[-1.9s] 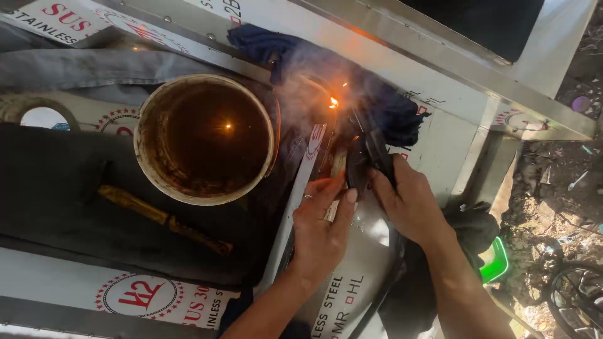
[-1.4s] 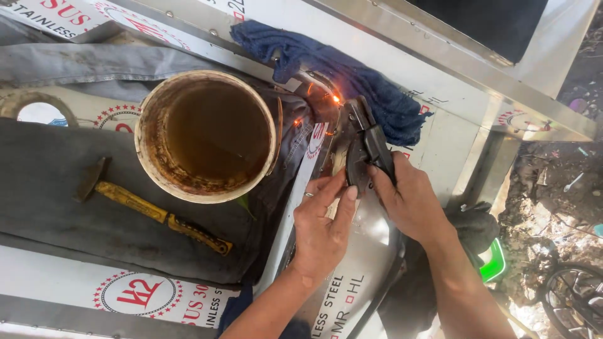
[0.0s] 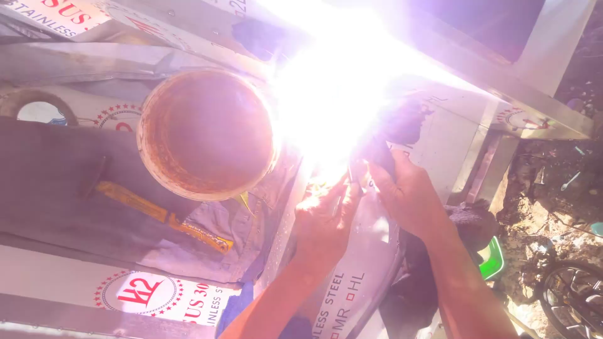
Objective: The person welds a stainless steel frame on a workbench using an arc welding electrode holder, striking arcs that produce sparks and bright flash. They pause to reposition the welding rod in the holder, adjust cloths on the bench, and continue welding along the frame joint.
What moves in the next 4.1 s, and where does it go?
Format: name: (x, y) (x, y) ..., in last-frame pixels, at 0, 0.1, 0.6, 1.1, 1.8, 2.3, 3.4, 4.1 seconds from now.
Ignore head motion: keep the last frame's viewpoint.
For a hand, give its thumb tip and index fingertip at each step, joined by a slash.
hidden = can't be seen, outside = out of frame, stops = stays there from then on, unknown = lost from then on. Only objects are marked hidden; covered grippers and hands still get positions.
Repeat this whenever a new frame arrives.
black electrode holder: (369, 146) (369, 147) (370, 144) (372, 145) (414, 146) (449, 147) (499, 225) outside
left hand: (355, 195)/(353, 179) (355, 195)/(353, 180) (356, 191)/(352, 168) (358, 192)/(352, 170) (355, 193)/(353, 175) (362, 183)/(362, 164) (330, 85)/(307, 71) outside
right hand: (374, 167)/(377, 164) (375, 166)/(375, 163) (375, 168)/(383, 175) (378, 170)/(383, 173) (384, 178)/(388, 174) (436, 175)/(426, 182) (488, 252)/(461, 244) outside

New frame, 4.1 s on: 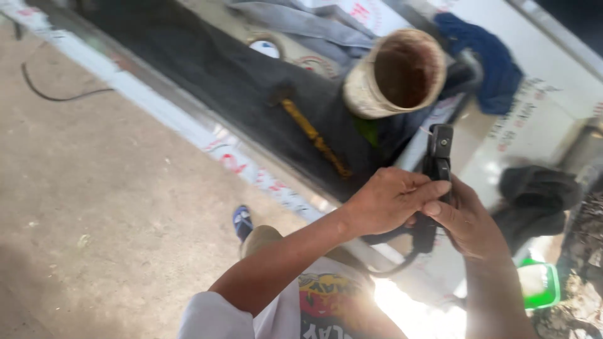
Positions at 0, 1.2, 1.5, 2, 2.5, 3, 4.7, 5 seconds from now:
black electrode holder: (434, 184) outside outside outside outside outside outside (17, 37)
left hand: (449, 192)/(428, 213) outside outside outside unknown
right hand: (432, 205)/(419, 182) outside outside outside outside outside outside outside/(26, 50)

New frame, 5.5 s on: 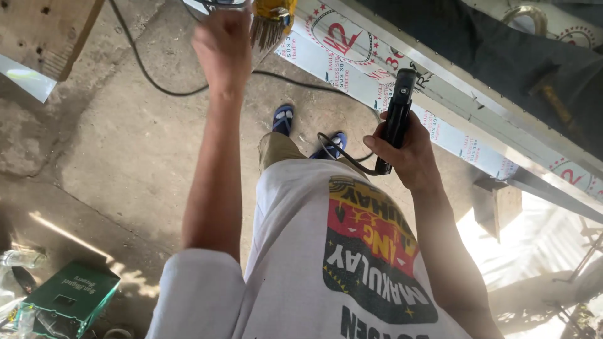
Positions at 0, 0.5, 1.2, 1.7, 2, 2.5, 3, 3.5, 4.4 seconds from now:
black electrode holder: (396, 119) (378, 119) (418, 99) (506, 146) (514, 164) (510, 168) (524, 174) (567, 252) outside
long welding rod: hidden (247, 56) (341, 49) (467, 39) (565, 80) (556, 84) outside outside outside
left hand: (242, 3)/(245, 26) (228, 74)/(233, 76) (375, 66)/(380, 50) outside outside outside outside outside outside
right hand: (365, 142)/(381, 118) (352, 145)/(366, 118) (389, 122)/(409, 112) (506, 173)/(482, 140) (524, 193)/(483, 161) (517, 198)/(482, 160) (520, 203)/(496, 161) (542, 265)/(545, 235) outside

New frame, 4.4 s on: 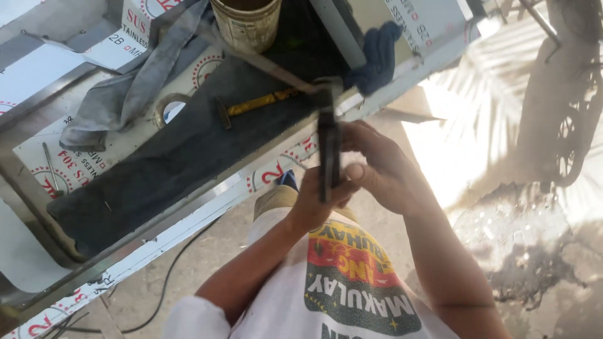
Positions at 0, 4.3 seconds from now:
black electrode holder: (328, 137) (307, 159)
left hand: (358, 187)/(353, 188) (364, 153)/(366, 160)

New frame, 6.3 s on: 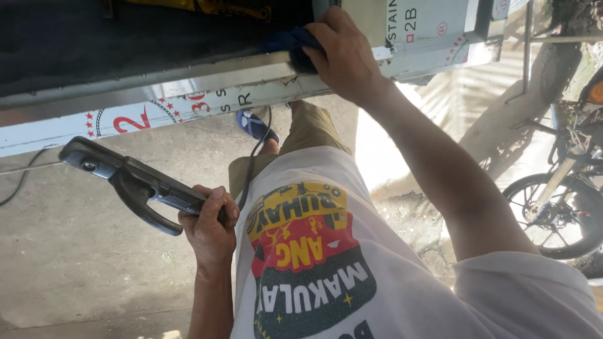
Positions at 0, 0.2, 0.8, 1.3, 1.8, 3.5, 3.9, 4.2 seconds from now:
black electrode holder: (141, 181) (139, 172) (147, 169) (142, 115) (51, 113) (169, 63) outside outside
long welding rod: (24, 169) (24, 157) (18, 168) outside outside outside outside outside
small blue cloth: (294, 45) (337, 14) outside outside (204, 71) hidden hidden hidden
left hand: (219, 192)/(220, 203) (222, 182)/(222, 194) (223, 165)/(229, 175) (231, 118)/(237, 129) (161, 140)/(159, 152) (262, 111)/(255, 120) (329, 58)/(314, 73) (463, 24)/(439, 37)
right hand: (311, 49)/(312, 27) (346, 11)/(343, 7) unknown

